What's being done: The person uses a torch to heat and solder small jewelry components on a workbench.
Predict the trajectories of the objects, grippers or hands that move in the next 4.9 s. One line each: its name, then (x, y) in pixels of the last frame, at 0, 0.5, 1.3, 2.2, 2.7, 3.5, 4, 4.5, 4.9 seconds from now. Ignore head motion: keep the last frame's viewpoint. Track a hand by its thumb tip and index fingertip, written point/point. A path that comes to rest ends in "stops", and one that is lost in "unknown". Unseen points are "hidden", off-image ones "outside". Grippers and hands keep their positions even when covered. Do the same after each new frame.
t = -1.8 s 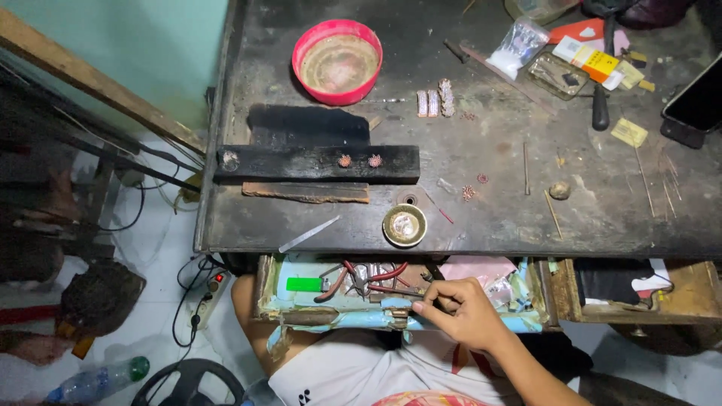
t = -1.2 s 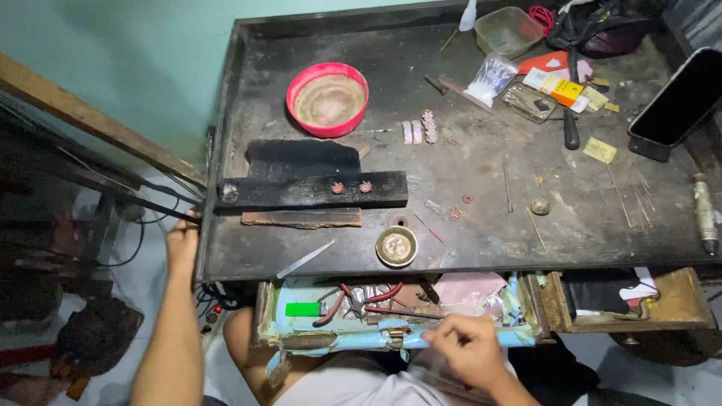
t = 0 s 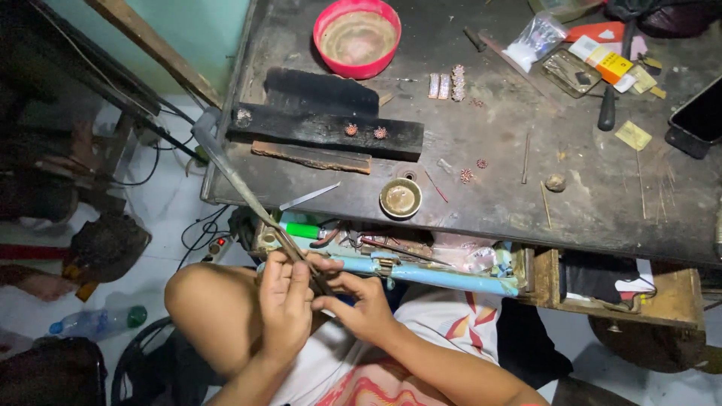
metal gas torch: (269, 220) (370, 213) (396, 219) (373, 228) (357, 220) (322, 210) (325, 213) (314, 208) (315, 207)
green lighter: (302, 230) (312, 238) (342, 187) (359, 189) (346, 210) (327, 242) stops
left hand: (300, 264)/(306, 263) (303, 236)/(311, 234) (329, 167)/(358, 179) (351, 168)/(370, 180) (316, 236)/(319, 240) (317, 248)/(313, 224) (320, 254)/(314, 229) (312, 252)/(304, 227) (311, 255)/(303, 229)
right hand: (315, 302)/(322, 286) (360, 270)/(344, 267) (385, 275)/(406, 233) (361, 281)/(387, 232) (347, 274)/(371, 222) (307, 335)/(303, 331) (307, 348)/(299, 323) (316, 361)/(301, 307) (418, 239)/(421, 214)

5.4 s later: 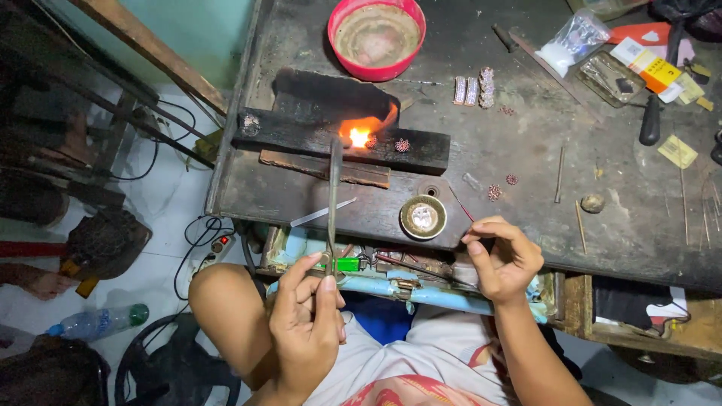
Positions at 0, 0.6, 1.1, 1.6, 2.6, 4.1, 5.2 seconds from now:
metal gas torch: (332, 231) (332, 232) (334, 230) (338, 230) (341, 227) (335, 225) (344, 223)
left hand: (328, 285)/(319, 256) (327, 284)/(321, 255) (328, 283)/(321, 252) (330, 284)/(326, 252) (332, 275)/(334, 247) (325, 266)/(329, 251) (337, 271)/(339, 257)

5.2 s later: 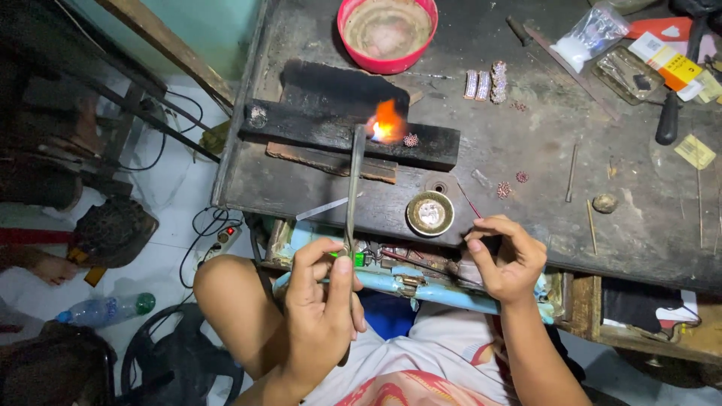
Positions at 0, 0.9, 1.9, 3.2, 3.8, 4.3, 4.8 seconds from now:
left hand: (343, 266)/(345, 252) (335, 267)/(339, 251) (336, 265)/(338, 250) (336, 265)/(339, 250) (336, 262)/(339, 246) (333, 278)/(331, 264) (337, 273)/(335, 259)

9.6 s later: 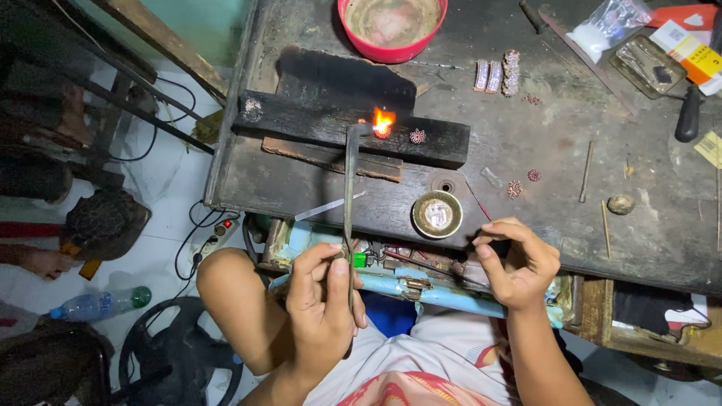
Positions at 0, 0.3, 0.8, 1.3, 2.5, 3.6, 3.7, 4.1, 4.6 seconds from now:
metal gas torch: (347, 219) (346, 219) (346, 217) (353, 215) (363, 226) (348, 220) stops
left hand: (339, 269)/(340, 252) (338, 266)/(339, 251) (339, 262)/(340, 247) (346, 255)/(347, 242) (355, 269)/(355, 254) (340, 270)/(339, 256) stops

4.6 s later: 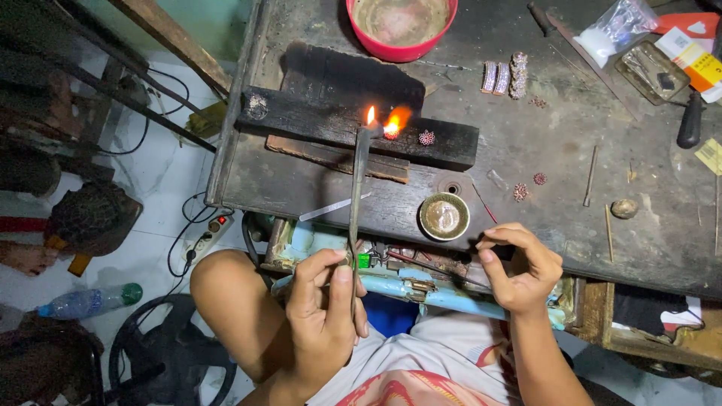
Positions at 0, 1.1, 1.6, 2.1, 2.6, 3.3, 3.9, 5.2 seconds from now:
metal gas torch: (354, 221) (356, 219) (356, 221) (359, 222) (374, 231) (381, 236) (363, 231) (386, 237)
left hand: (342, 275)/(344, 258) (346, 272)/(346, 256) (347, 272)/(347, 256) (350, 274)/(351, 257) (362, 282)/(362, 266) (373, 286)/(373, 269) (358, 283)/(356, 266) (376, 292)/(377, 273)
right hand: (484, 245)/(488, 236) (378, 362)/(365, 321) (347, 393)/(336, 350) (348, 394)/(330, 342) (353, 396)/(341, 344) (354, 396)/(345, 344) (354, 402)/(345, 351) (389, 400)/(377, 343)

